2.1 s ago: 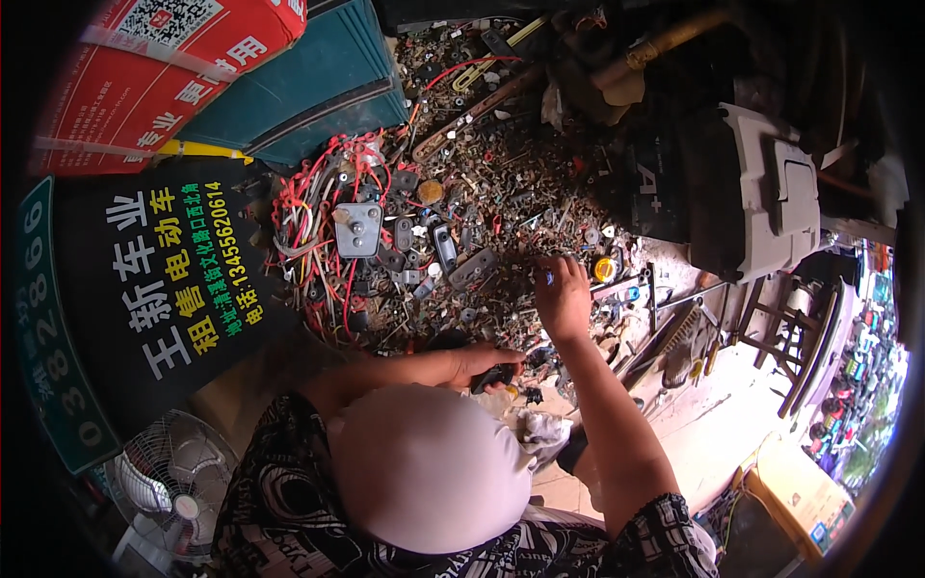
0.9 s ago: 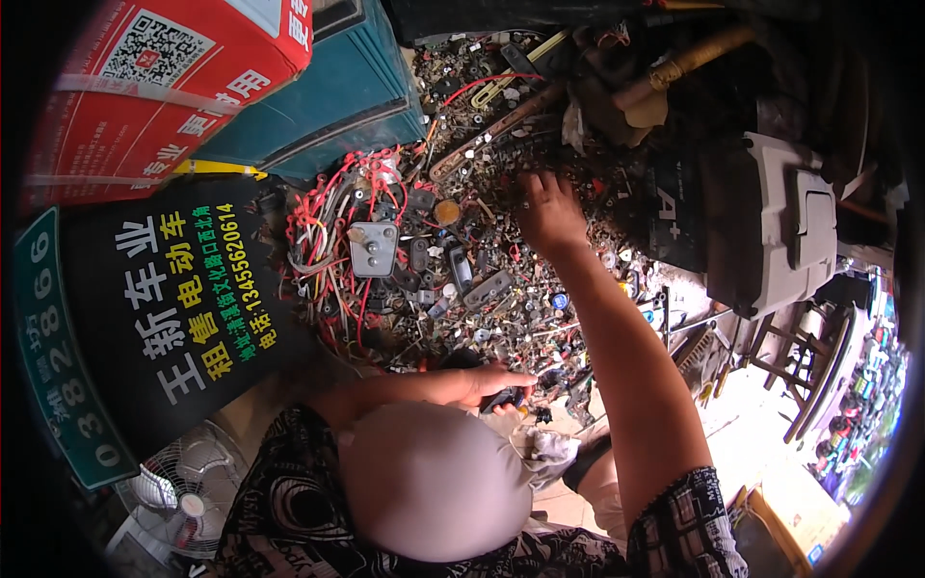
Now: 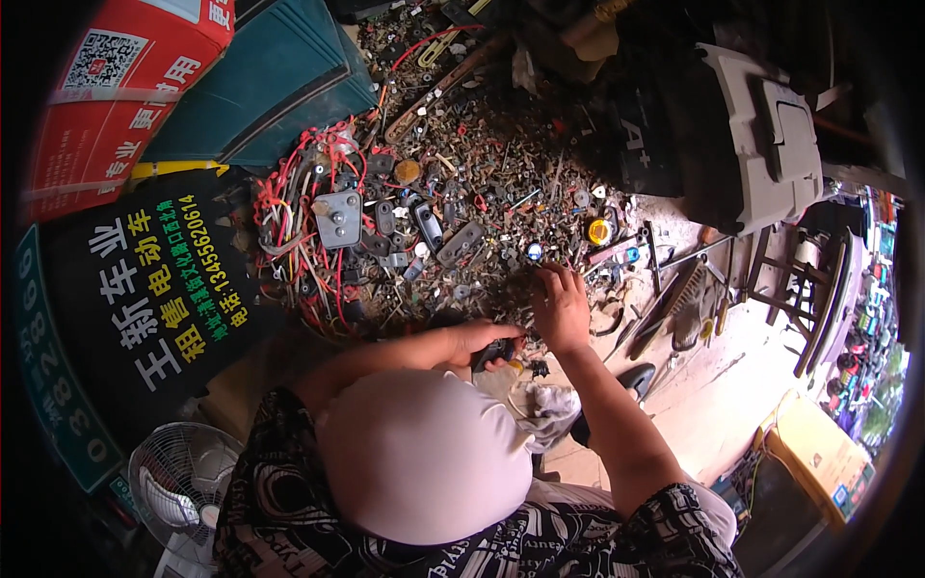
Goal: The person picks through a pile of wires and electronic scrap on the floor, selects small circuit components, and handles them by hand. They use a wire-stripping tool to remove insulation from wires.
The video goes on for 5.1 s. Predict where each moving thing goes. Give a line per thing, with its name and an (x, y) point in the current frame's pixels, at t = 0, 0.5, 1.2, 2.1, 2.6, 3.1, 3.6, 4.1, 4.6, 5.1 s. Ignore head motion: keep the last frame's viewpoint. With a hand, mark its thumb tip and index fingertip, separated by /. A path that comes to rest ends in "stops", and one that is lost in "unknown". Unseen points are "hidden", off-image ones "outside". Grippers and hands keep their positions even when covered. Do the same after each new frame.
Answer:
small metal nut: hidden hidden hidden hidden (522, 221) (516, 230) (514, 229) (503, 243) hidden hidden
right hand: (544, 290)/(542, 274) (507, 219)/(497, 195) (537, 239)/(536, 230) (496, 205)/(514, 202) (527, 217)/(523, 228) (530, 231)/(525, 230) (527, 228)/(519, 231) (505, 253)/(509, 228) (527, 249)/(530, 247) (497, 245)/(502, 231)

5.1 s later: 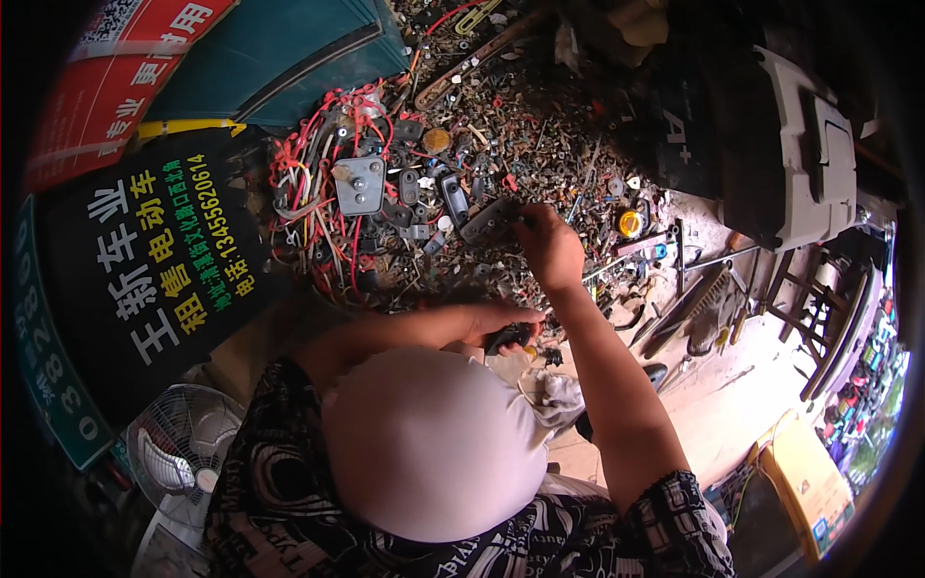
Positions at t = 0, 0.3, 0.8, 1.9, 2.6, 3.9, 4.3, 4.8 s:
black plastic switch assembly: (509, 337) (507, 337) (509, 336) (507, 335) (514, 295) (507, 331) (508, 331) (501, 350)
small silver fastener: hidden (547, 208) (544, 213) (522, 223) (529, 284) (546, 292) (569, 252) hidden
left hand: (542, 317)/(530, 338) (542, 318)/(530, 337) (545, 315)/(531, 339) (541, 315)/(531, 334) (526, 251)/(535, 274) (539, 303)/(533, 327) (538, 305)/(530, 330) (542, 326)/(526, 345)
right hand: (522, 226)/(528, 212) (555, 207)/(545, 218) (559, 210)/(535, 210) (524, 234)/(522, 215) (535, 294)/(534, 284) (556, 284)/(546, 286) (580, 255)/(577, 238) (499, 245)/(505, 203)

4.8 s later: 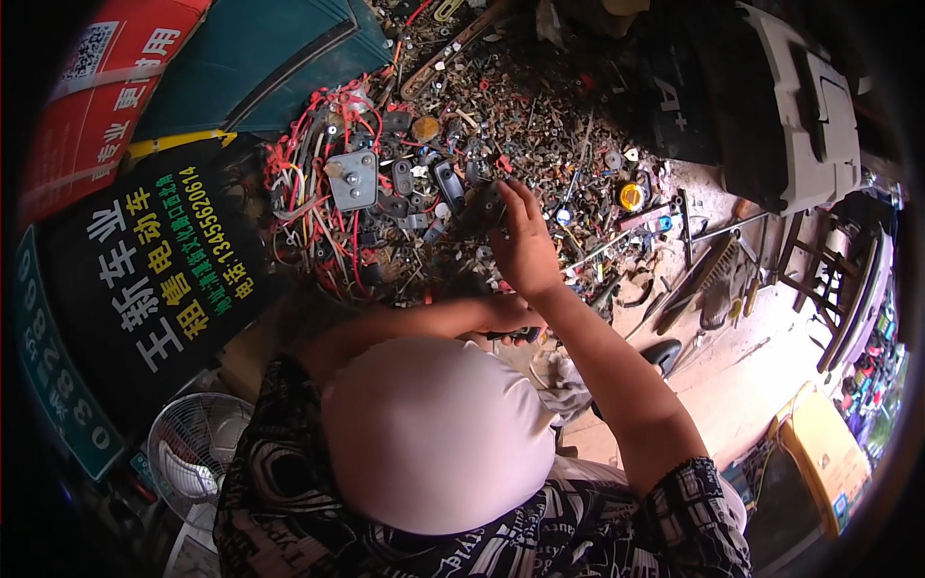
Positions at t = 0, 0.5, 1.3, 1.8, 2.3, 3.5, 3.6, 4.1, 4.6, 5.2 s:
left hand: (552, 307)/(537, 328) (556, 324)/(537, 338) (549, 326)/(532, 340) (543, 324)/(529, 337) (551, 324)/(532, 336) (555, 322)/(535, 336) (555, 323)/(533, 336) (564, 325)/(540, 339) (555, 332)/(531, 343) (533, 331)/(514, 341)
right hand: (502, 228)/(505, 185) (568, 241)/(563, 203) (546, 289)/(540, 266) (543, 285)/(534, 265) (601, 221)/(609, 212) (586, 241)/(586, 231) (587, 239)/(586, 226) (548, 229)/(550, 188) (556, 266)/(551, 241) (524, 247)/(517, 227)

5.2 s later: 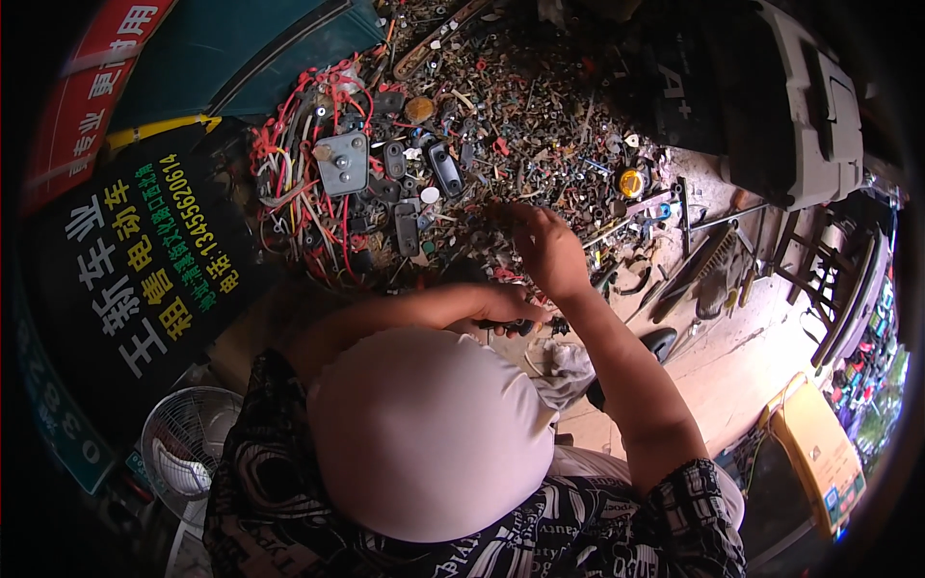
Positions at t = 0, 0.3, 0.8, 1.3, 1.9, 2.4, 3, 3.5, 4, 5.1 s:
black plastic switch assembly: (509, 327) (509, 326) (508, 327) (510, 324) (513, 318) (515, 299) (517, 293) (515, 296) stops
small dark screw: hidden hidden (525, 197) (531, 204) (542, 213) (545, 268) (544, 269) hidden hidden hidden
left hand: (527, 318)/(507, 328) (552, 317)/(529, 327) (552, 315)/(527, 329) (546, 316)/(523, 327) (551, 307)/(529, 322) (542, 266)/(543, 297) (539, 258)/(542, 289) (541, 268)/(534, 293) stops
right hand: (519, 232)/(512, 212) (518, 202)/(525, 192) (534, 198)/(528, 192) (548, 202)/(540, 199) (545, 215)/(540, 218) (554, 273)/(552, 269) (546, 277)/(553, 275) (567, 162)/(568, 155) (565, 141)/(556, 140) (536, 145)/(542, 132)

